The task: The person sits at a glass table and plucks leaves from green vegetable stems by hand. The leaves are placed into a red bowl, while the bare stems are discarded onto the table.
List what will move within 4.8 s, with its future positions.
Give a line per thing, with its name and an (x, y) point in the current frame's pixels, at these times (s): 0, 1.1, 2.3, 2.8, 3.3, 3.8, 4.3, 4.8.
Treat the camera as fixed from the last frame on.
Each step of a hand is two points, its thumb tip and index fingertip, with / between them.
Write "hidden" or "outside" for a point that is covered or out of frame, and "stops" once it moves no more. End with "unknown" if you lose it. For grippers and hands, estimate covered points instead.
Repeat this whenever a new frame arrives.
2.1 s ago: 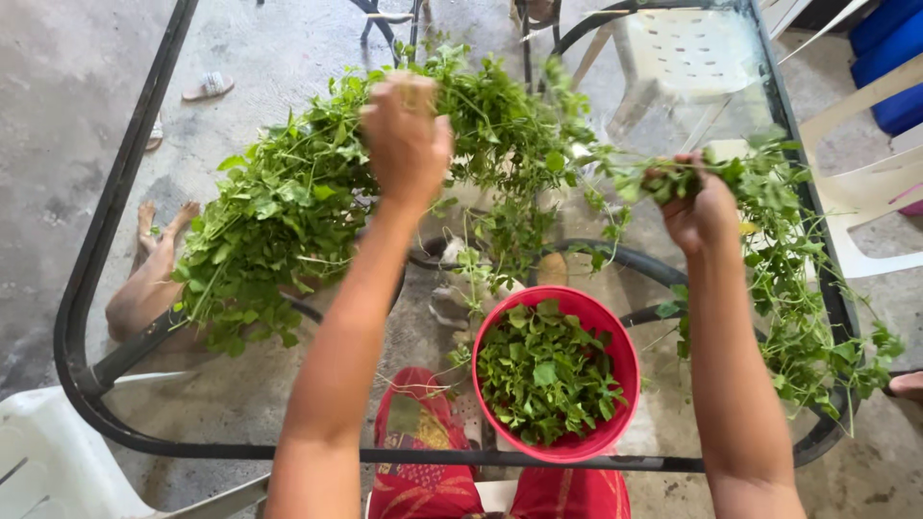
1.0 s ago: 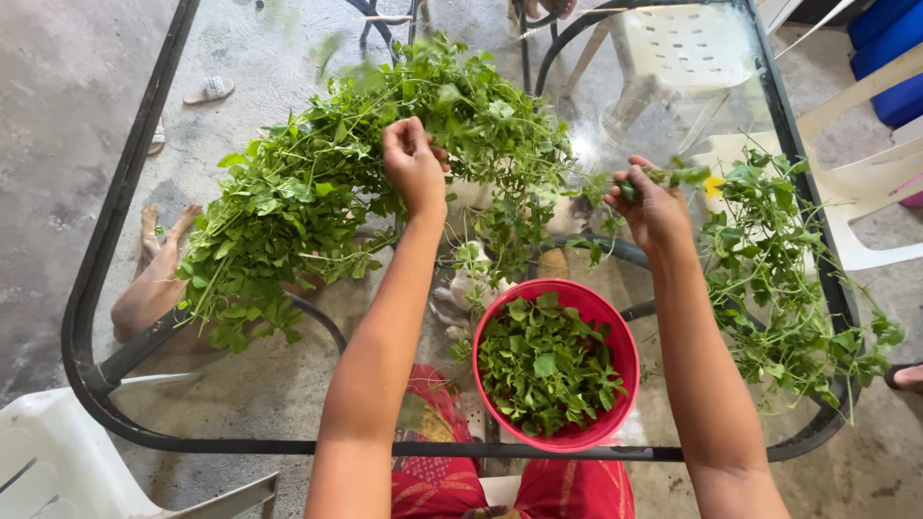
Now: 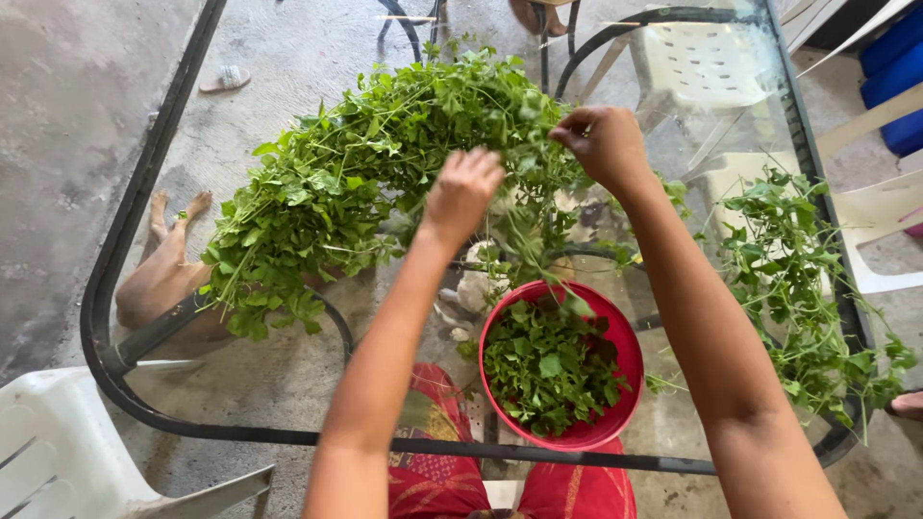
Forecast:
leafy vine with yellow flower: (598, 238) (598, 238) (654, 205) (592, 186) (620, 187) (630, 190) (624, 201) (626, 217)
long curved leafy stem: hidden hidden (617, 81) (629, 80) (608, 100) (638, 107) stops
left hand: (483, 180)/(499, 174) (524, 75)/(527, 89) (404, 99)/(396, 93) (530, 117)/(527, 119) (484, 100)/(474, 72) (582, 173)/(583, 146) (512, 138)/(508, 115) (518, 167)/(519, 154)
right hand: (554, 132)/(562, 127) (566, 80)/(570, 79) (687, 135)/(680, 142) (550, 156)/(559, 133) (650, 120)/(636, 126) (683, 138)/(670, 140) (638, 170)/(633, 192) (646, 203)/(644, 229)

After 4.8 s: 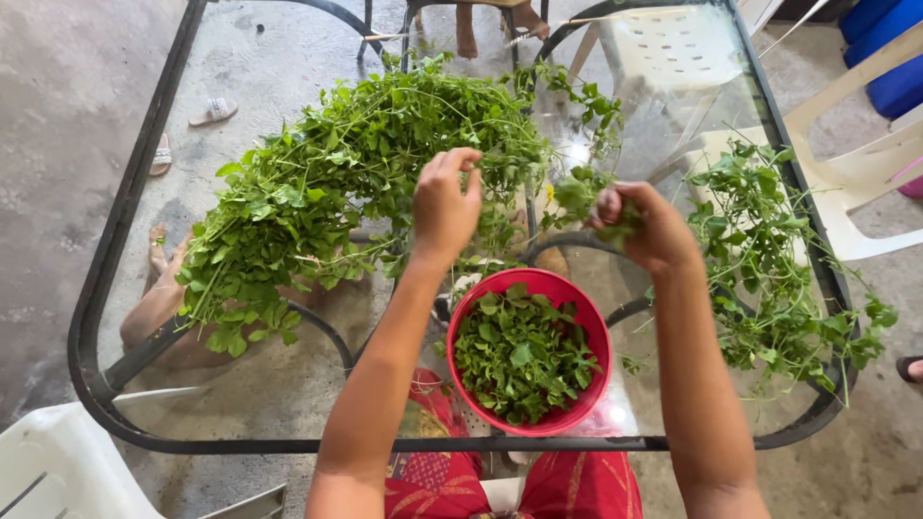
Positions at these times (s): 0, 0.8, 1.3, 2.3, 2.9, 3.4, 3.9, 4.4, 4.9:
leafy vine with yellow flower: (580, 202) (536, 189) (579, 187) (537, 209) (576, 193) (545, 210) (545, 210) hidden hidden
leafy green sprig: hidden hidden hidden hidden (480, 108) (489, 175) (528, 138) (528, 176) (531, 189)
left hand: (480, 167)/(480, 155) (476, 190)/(476, 178) (467, 188)/(471, 172) (500, 193)/(491, 179) (442, 188)/(428, 167) (461, 194)/(460, 180) (471, 192)/(473, 178) (502, 199)/(507, 175) (507, 209)/(516, 186)
right hand: (608, 189)/(608, 215) (526, 157)/(524, 147) (625, 127)/(621, 126) (511, 175)/(511, 166) (604, 123)/(597, 133) (563, 175)/(559, 161) (539, 184)/(529, 176) (537, 212)/(527, 209) (536, 216)/(527, 209)

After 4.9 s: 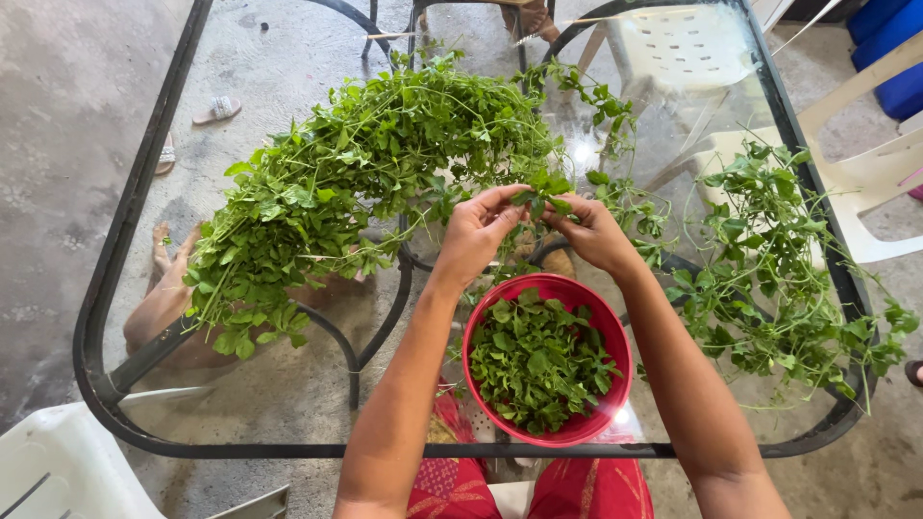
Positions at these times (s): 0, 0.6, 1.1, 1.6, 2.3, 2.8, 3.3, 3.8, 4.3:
leafy green sprig: (542, 190) (521, 180) (527, 199) (528, 198) (516, 202) (555, 127) (598, 128) (548, 143) (515, 152)
left hand: (519, 211)/(528, 187) (494, 183)/(493, 172) (514, 206)/(517, 196) (519, 214)/(511, 201) (490, 182)/(480, 165) (479, 182)/(445, 149) (526, 210)/(528, 197) (540, 219)/(547, 217) (515, 198)/(523, 192)
right hand: (547, 218)/(537, 211) (551, 201)/(556, 192) (543, 206)/(544, 196) (542, 204)/(544, 196) (561, 215)/(547, 205) (575, 191)/(562, 196) (579, 185)/(566, 180) (555, 196)/(531, 199) (544, 214)/(537, 193)

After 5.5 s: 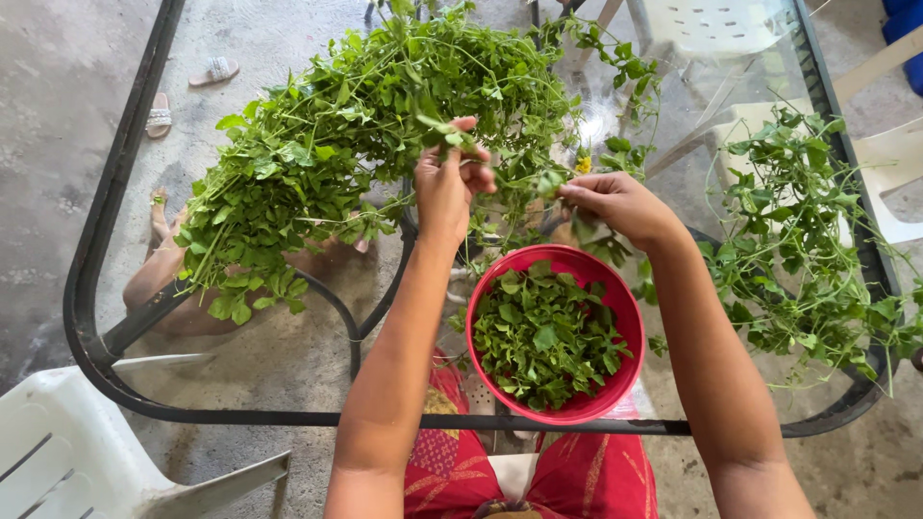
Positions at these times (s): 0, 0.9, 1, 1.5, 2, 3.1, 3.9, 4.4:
leafy vine with yellow flower: (555, 170) (555, 170) (555, 170) (555, 170) (555, 170) (564, 182) (527, 205) (544, 186)
leafy green sprig: (440, 127) (495, 164) (495, 165) (532, 172) (523, 161) hidden hidden hidden
left hand: (458, 135)/(474, 120) (533, 178)/(537, 167) (527, 173)/(537, 164) (504, 157)/(527, 155) (501, 154)/(512, 137) (534, 178)/(537, 158) (526, 173)/(530, 160) (507, 153)/(537, 181)
right hand: (566, 188)/(555, 198) (568, 175)/(564, 176) (569, 175)/(564, 176) (563, 179)/(561, 182) (568, 187)/(558, 188) (604, 154)/(593, 158) (547, 207)/(545, 183) (582, 165)/(570, 186)

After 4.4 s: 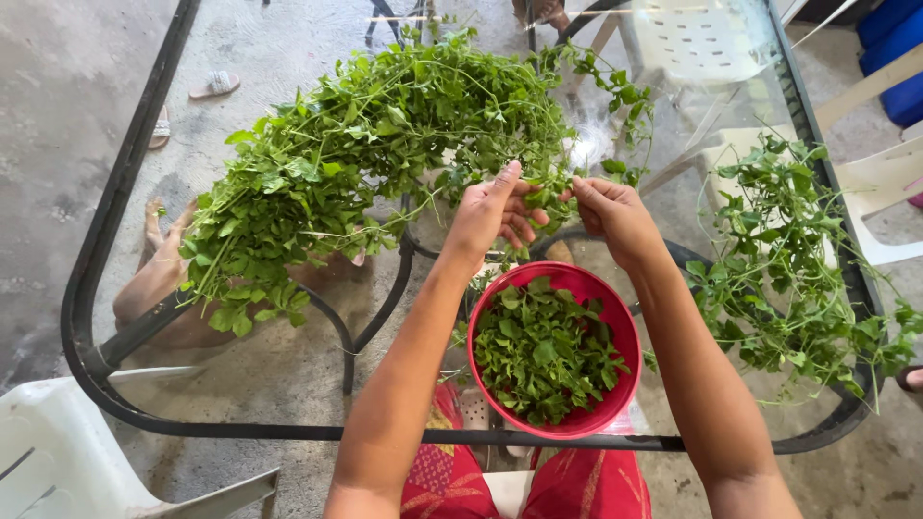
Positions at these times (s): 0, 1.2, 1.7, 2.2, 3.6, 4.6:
left hand: (510, 167)/(537, 194) (544, 205)/(537, 194) (533, 206)/(539, 179) (540, 189)/(534, 181) (539, 196)/(533, 179) (528, 190)/(531, 181)
right hand: (581, 180)/(569, 200) (574, 180)/(562, 201) (551, 195)/(553, 187) (560, 187)/(566, 187) (570, 182)/(554, 189) (555, 194)/(542, 198)

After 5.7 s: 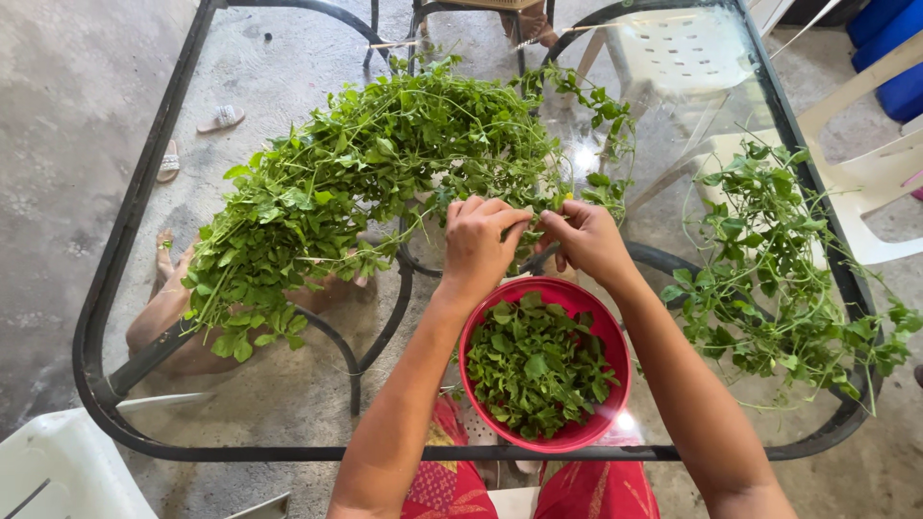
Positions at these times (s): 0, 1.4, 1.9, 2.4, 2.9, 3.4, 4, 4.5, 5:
red plastic bowl: (545, 365) (545, 365) (545, 365) (545, 365) (545, 365) (520, 323) (572, 381) (558, 358) (559, 355)
leafy vine with yellow flower: (539, 213) (535, 210) (541, 207) (543, 204) (548, 202) (544, 203) (543, 211) (549, 219) (581, 213)
left hand: (526, 222)/(527, 213) (494, 200)/(502, 188) (500, 198)/(488, 200) (514, 230)/(513, 209) (534, 235)/(539, 220) (501, 251)/(507, 240) (554, 305)/(553, 292) (528, 290)/(520, 282) (529, 273)/(518, 276)
right hand: (546, 215)/(541, 228) (559, 197)/(552, 205) (601, 174)/(590, 186) (604, 171)/(590, 182) (607, 173)/(592, 181) (571, 191)/(572, 191) (569, 231)/(559, 222) (573, 247)/(569, 244) (616, 190)/(611, 191)

